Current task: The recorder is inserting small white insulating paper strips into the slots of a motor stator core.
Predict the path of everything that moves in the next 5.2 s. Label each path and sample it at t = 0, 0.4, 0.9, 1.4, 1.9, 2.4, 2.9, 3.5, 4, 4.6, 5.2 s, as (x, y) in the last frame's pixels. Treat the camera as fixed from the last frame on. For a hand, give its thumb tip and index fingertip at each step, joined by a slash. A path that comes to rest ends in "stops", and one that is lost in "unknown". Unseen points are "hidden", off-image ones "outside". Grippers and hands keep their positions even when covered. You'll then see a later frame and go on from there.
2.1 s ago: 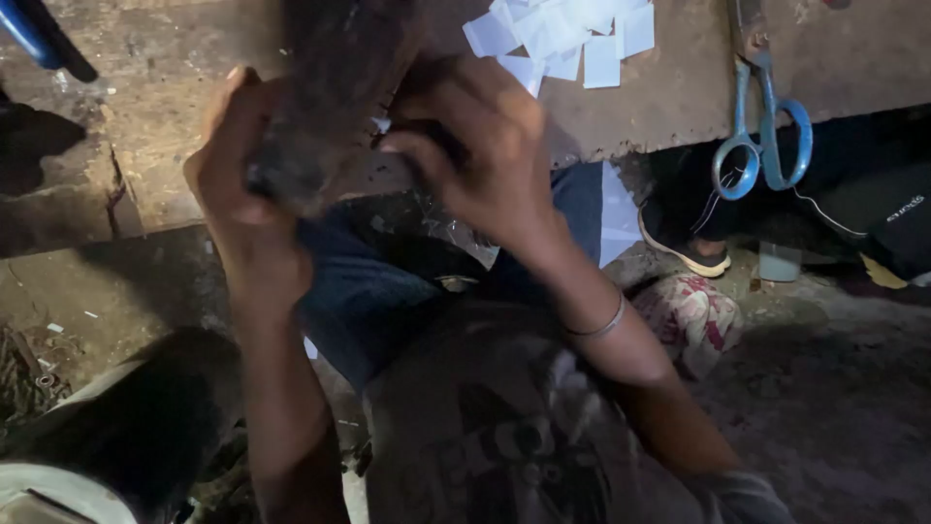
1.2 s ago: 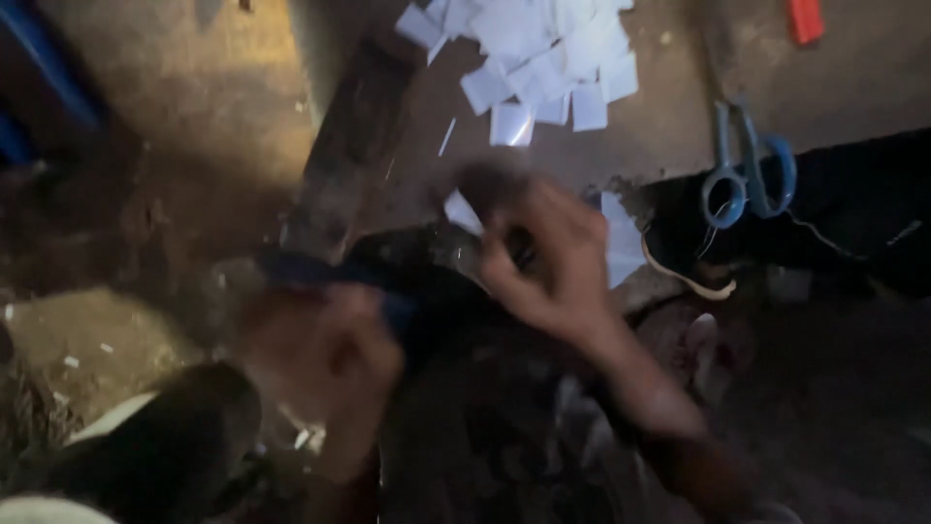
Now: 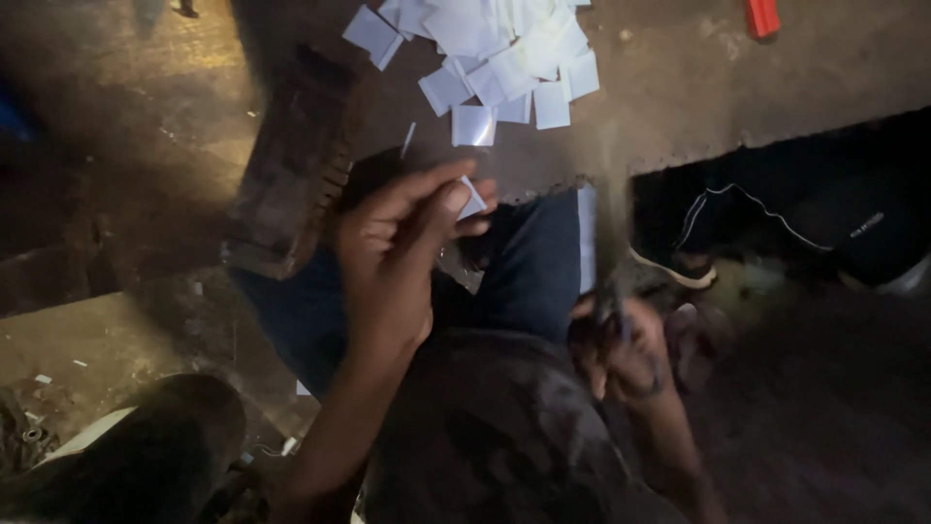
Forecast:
blue-handled scissors: (611, 298) (569, 311) (560, 316) (561, 310) (567, 315) (558, 323) (556, 321) (559, 313) (552, 320) (606, 278) (689, 93)
white insulating paper piece: (470, 198) (495, 184) (510, 184) (526, 185) (484, 174) (505, 188) (512, 194) (524, 191) (502, 206) (508, 185) (530, 246)
left hand: (460, 190)/(467, 161) (482, 179)/(487, 147) (493, 191)/(498, 162) (505, 197)/(522, 177) (496, 167)/(478, 139) (500, 194)/(512, 168) (502, 200)/(513, 174) (515, 202)/(529, 183) (492, 193)/(504, 177) (503, 184)/(528, 164) (521, 275)/(522, 255)
right hand: (619, 318)/(593, 300) (617, 366)/(575, 293) (593, 364)/(564, 282) (545, 384)/(567, 277) (557, 382)/(576, 286) (581, 309)/(542, 336) (561, 401)/(579, 302) (551, 389)/(571, 282) (549, 392)/(575, 297) (575, 327)/(625, 255) (549, 250)/(540, 250)

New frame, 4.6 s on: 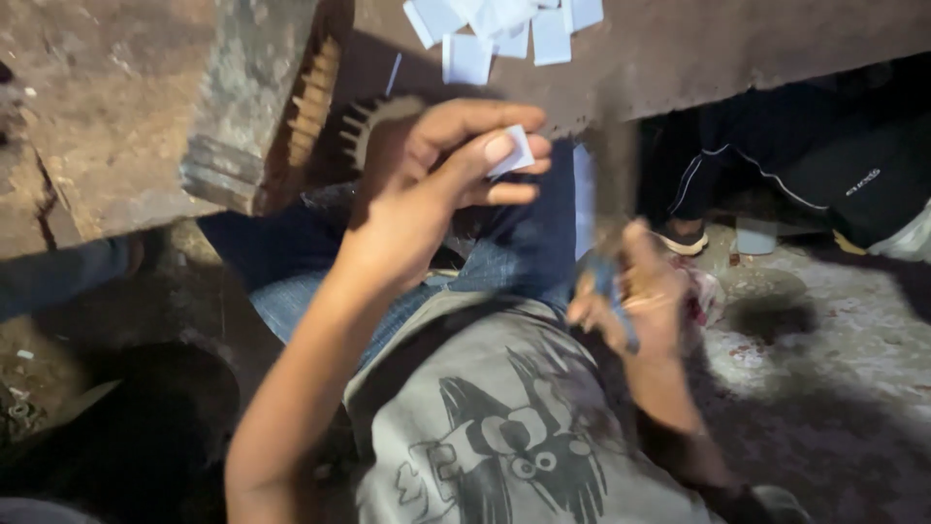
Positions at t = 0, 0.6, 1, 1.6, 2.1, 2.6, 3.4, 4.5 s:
metal stator core: (266, 87) (266, 87) (266, 87) (266, 87) (297, 97) (289, 94) (275, 93) (275, 93)
blue-handled scissors: (611, 247) (705, 47) (705, 47) (705, 47) (705, 47) (705, 47) (696, 99) (577, 269)
white insulating paper piece: (512, 150) (534, 214) (526, 249) (361, 151) (343, 130) (330, 121) (327, 112) (327, 112)
white insulating paper piece: (467, 60) (467, 60) (467, 60) (467, 60) (467, 60) (467, 60) (473, 69) (472, 90)
left hand: (508, 147)/(533, 126) (526, 242)/(529, 219) (514, 264)/(514, 237) (296, 300)/(131, 242) (360, 216)/(280, 129) (384, 177)/(227, 117) (472, 118)/(473, 50) (493, 97)/(445, 80)
right hand: (577, 300)/(629, 226) (554, 218)/(545, 218) (558, 239)/(555, 227) (376, 165)/(385, 144) (359, 147)/(366, 131) (357, 130)/(382, 112) (670, 184)/(704, 134) (556, 331)/(546, 282)

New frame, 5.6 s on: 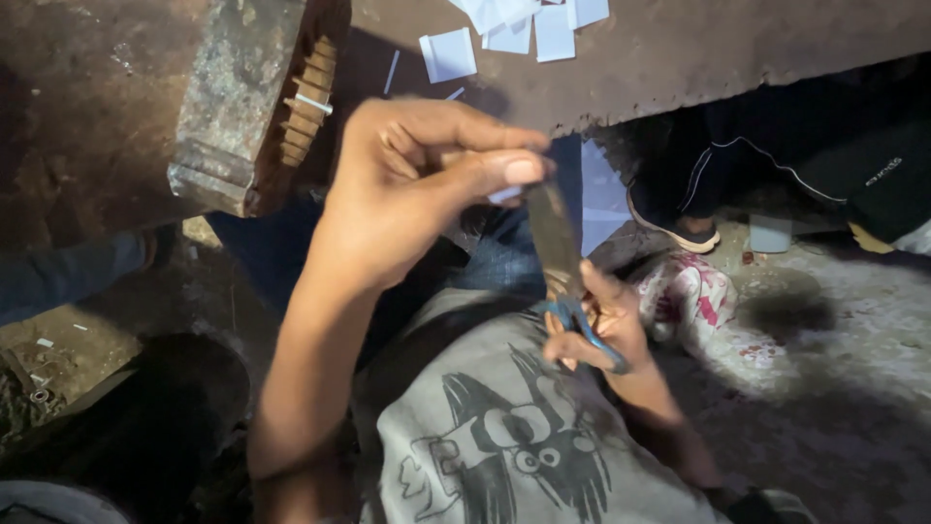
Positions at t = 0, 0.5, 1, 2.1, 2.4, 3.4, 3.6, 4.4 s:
blue-handled scissors: (564, 288) (563, 291) (559, 291) (556, 287) (565, 280) (556, 285) (556, 285) (720, 30)
white insulating paper piece: (508, 191) (507, 155) (508, 174) (494, 125) (517, 136) (511, 139) (523, 148) (507, 149)
left hand: (518, 172)/(528, 150) (489, 142)/(494, 122) (501, 164)/(514, 141) (483, 114)/(494, 90) (503, 138)/(519, 110) (497, 139)/(512, 111) (506, 148)/(524, 119) (486, 169)/(501, 171)
right hand: (594, 273)/(554, 315) (601, 378)/(574, 270) (583, 355)/(582, 270) (590, 369)/(575, 261) (588, 316)/(567, 269) (582, 368)/(581, 264) (580, 367)/(582, 263) (671, 147)/(673, 107)

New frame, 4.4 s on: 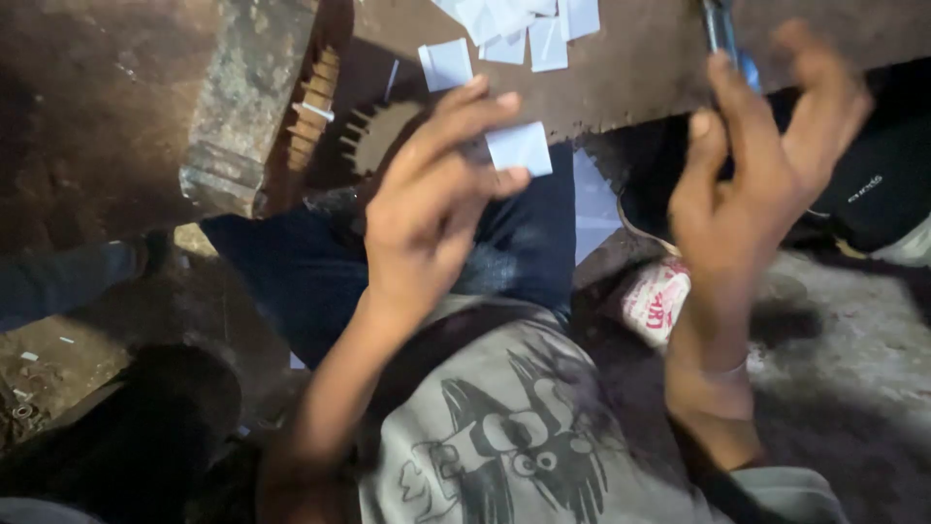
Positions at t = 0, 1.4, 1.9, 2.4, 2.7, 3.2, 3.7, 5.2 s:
blue-handled scissors: (724, 41) (701, 33) (701, 33) (701, 33) (701, 33) (701, 33) (709, 31) (553, 285)
white insulating paper piece: (519, 150) (331, 134) (323, 140) (331, 136) (319, 125) (304, 118) stops
white insulating paper piece: (445, 64) (445, 64) (445, 64) (445, 64) (445, 64) (445, 64) (445, 64) (496, 143)
left hand: (497, 170)/(513, 171) (298, 229)/(206, 146) (299, 210)/(276, 172) (305, 207)/(282, 169) (317, 205)/(271, 156) (329, 180)/(169, 184) (344, 149)/(214, 194) (483, 136)/(499, 106)
right hand: (673, 154)/(676, 115) (346, 147)/(359, 130) (358, 150)/(345, 128) (314, 161)/(350, 119) (327, 123)/(374, 106) (338, 135)/(369, 119) (706, 92)/(728, 85) (585, 365)/(571, 262)

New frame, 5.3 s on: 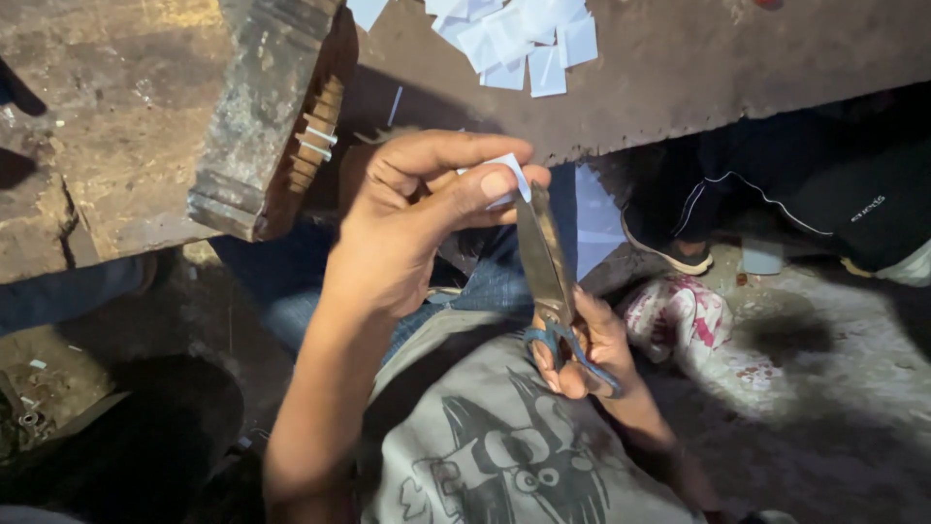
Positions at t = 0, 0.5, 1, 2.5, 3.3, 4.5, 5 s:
blue-handled scissors: (554, 313) (554, 305) (557, 317) (553, 314) (549, 309) (555, 308) (722, 107)
white insulating paper piece: (506, 176) (501, 192) (512, 194) (509, 187) (506, 185) (525, 187) (494, 183)
left hand: (492, 176)/(511, 143) (496, 184)/(514, 153) (503, 191)/(520, 165) (505, 182)/(520, 156) (506, 180)/(524, 160) (511, 188)/(531, 167) (480, 189)/(486, 162)
right hand: (582, 366)/(571, 294) (547, 369)/(570, 283) (574, 396)/(580, 293) (561, 390)/(579, 290) (538, 371)/(564, 273) (567, 381)/(564, 276) (697, 186)/(709, 143)

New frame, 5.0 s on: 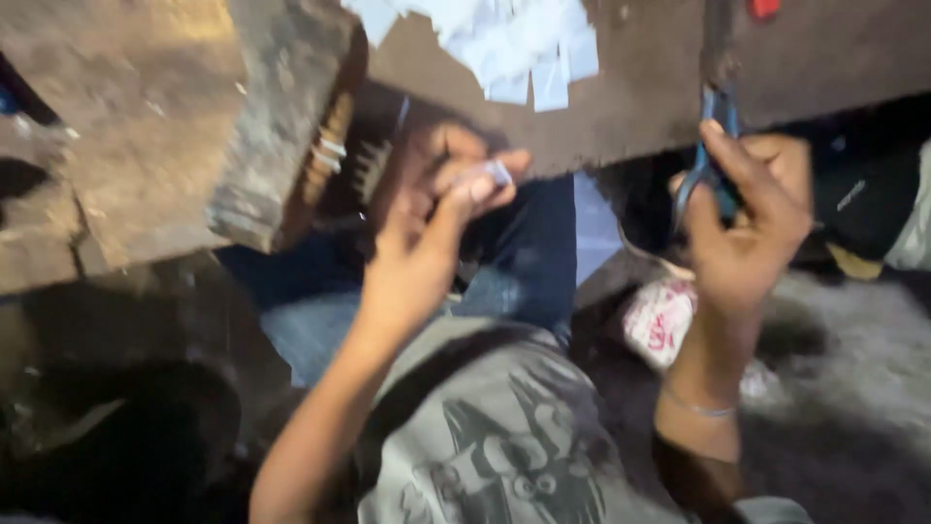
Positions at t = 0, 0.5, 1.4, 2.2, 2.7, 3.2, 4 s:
metal stator core: (288, 124) (288, 124) (288, 124) (279, 102) (279, 107) (263, 107) (285, 84)
blue-handled scissors: (719, 102) (688, 63) stops
white insulating paper piece: (333, 147) (333, 147) (333, 147) (311, 201) (313, 198) (302, 201) (306, 182)
white insulating paper piece: (327, 162) (327, 162) (327, 162) hidden hidden hidden (291, 196)
white insulating paper piece: (493, 175) (539, 227) (503, 230) (333, 165) (336, 165) (317, 157) hidden
left hand: (479, 182)/(485, 154) (537, 270)/(519, 212) (385, 247)/(343, 185) (276, 172)/(253, 115) (276, 186)/(260, 119) (260, 198)/(235, 104) (306, 65)/(269, 131)
right hand: (694, 181)/(706, 137) (556, 231)/(548, 225) (513, 243)/(522, 220) (365, 175)/(368, 160) (355, 169)/(378, 140) (352, 160)/(379, 151) (657, 126)/(680, 122)

